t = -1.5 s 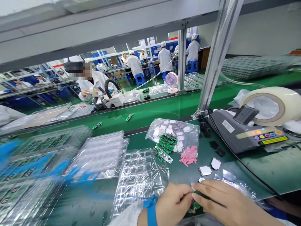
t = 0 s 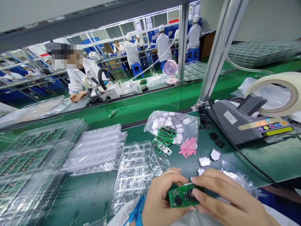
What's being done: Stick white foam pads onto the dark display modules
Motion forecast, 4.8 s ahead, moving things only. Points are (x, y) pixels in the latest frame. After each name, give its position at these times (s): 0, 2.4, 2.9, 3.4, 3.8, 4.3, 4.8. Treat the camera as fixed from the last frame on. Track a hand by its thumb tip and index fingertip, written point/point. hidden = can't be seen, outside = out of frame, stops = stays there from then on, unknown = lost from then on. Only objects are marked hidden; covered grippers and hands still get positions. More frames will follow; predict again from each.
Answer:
green circuit board: (184, 195) hidden hidden (130, 106) stops
green circuit board: hidden hidden hidden (175, 131) (184, 133) (189, 130) (184, 175)
white-backed display module: (201, 171) (201, 171) (201, 171) (201, 171) (204, 174) (204, 177) hidden

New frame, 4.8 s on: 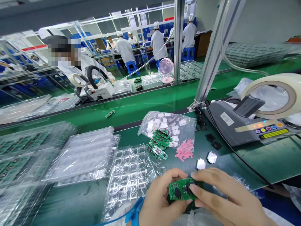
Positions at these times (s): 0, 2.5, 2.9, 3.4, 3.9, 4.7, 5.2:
green circuit board: (182, 190) (132, 103) (64, 125) stops
green circuit board: hidden hidden (164, 133) (193, 136) (216, 153) (184, 186) (178, 191)
white-backed display module: (201, 164) (201, 164) (201, 164) (201, 164) (195, 166) (172, 180) (170, 190)
left hand: (187, 202)/(187, 179) (132, 99)/(129, 98) (155, 113)/(157, 116) (209, 177)/(195, 156) (196, 173)/(195, 162) (180, 177)/(175, 176) outside/(184, 175)
right hand: (201, 196)/(191, 190) (176, 135)/(170, 131) (160, 132)/(162, 133) (197, 138)/(196, 136) (215, 162)/(213, 135) (183, 187)/(183, 167) unknown

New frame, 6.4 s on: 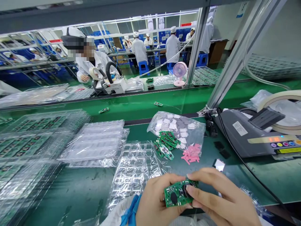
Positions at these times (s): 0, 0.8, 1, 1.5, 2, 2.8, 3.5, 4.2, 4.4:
green circuit board: (180, 193) (182, 168) (170, 130) (155, 103) (139, 105) (92, 110) stops
green circuit board: hidden hidden hidden hidden (173, 134) (263, 181) (204, 202) (185, 197) (178, 200)
white-backed display module: (219, 165) (219, 165) (219, 165) (219, 165) (219, 165) (218, 166) (186, 186) hidden hidden
left hand: (193, 206)/(189, 185) (191, 170)/(184, 166) (174, 130)/(172, 132) (157, 100)/(155, 100) (160, 93)/(158, 92) (222, 177)/(222, 167) (193, 201)/(187, 178) (194, 222)/(182, 186) (195, 220)/(184, 187)
right hand: (200, 195)/(189, 191) (189, 173)/(180, 157) (189, 162)/(191, 139) (188, 144)/(183, 138) (173, 137)/(174, 136) (259, 177)/(265, 163) (206, 211)/(194, 176) (205, 206)/(194, 198) (198, 204)/(189, 202)

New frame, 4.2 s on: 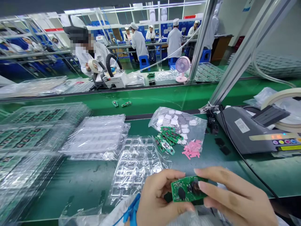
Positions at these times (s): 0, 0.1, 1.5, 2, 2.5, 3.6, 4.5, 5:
green circuit board: (188, 189) (182, 191) (149, 98) (140, 99) (126, 102) stops
clear plastic frame: hidden hidden hidden hidden hidden hidden (181, 181) (220, 182)
left hand: (197, 212)/(186, 179) (198, 211)/(188, 179) (153, 92)/(153, 93) (144, 90)/(141, 89) (135, 145)/(137, 139) (144, 194)/(141, 196) unknown
right hand: (209, 197)/(198, 190) (203, 196)/(193, 194) unknown

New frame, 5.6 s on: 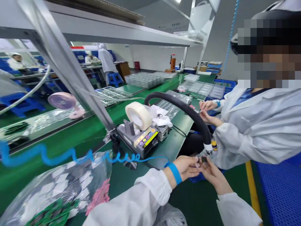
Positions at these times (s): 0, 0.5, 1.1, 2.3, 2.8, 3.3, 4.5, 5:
clear plastic frame: (198, 163) (203, 160) (209, 156) (147, 223) outside hidden hidden hidden
dark display module: (204, 160) hidden hidden (185, 178) hidden hidden outside outside
left hand: (198, 157)/(200, 161) (216, 158)/(216, 158) (212, 155)/(213, 156) outside/(152, 208) unknown
right hand: (202, 155)/(198, 156) (211, 161)/(208, 160) (210, 158)/(206, 157) (187, 176)/(184, 166) unknown

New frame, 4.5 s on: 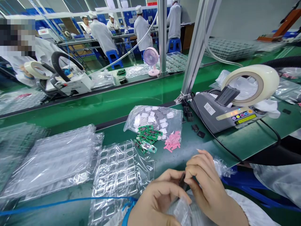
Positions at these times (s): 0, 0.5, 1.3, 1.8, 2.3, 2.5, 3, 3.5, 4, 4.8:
clear plastic frame: (182, 212) (183, 219) (185, 215) (179, 205) (189, 212) (190, 212) (189, 209) (188, 205) (188, 208) (189, 213)
dark display module: (183, 181) (186, 189) (185, 182) (184, 178) (187, 178) (188, 179) (186, 178) (186, 176) (189, 180) hidden
left hand: outside/(195, 205) outside/(200, 215) outside/(197, 206) outside/(195, 200) outside/(205, 204) outside/(204, 202) outside/(203, 199) outside/(203, 198) outside/(200, 199) outside/(201, 204)
right hand: (191, 175)/(188, 183) (192, 185)/(190, 195) (193, 179)/(190, 190) (194, 171)/(192, 178) (194, 171)/(191, 178) (194, 171)/(193, 179) (193, 169)/(191, 177) (193, 168)/(190, 174) (197, 177)/(193, 185) (196, 176)/(194, 188)

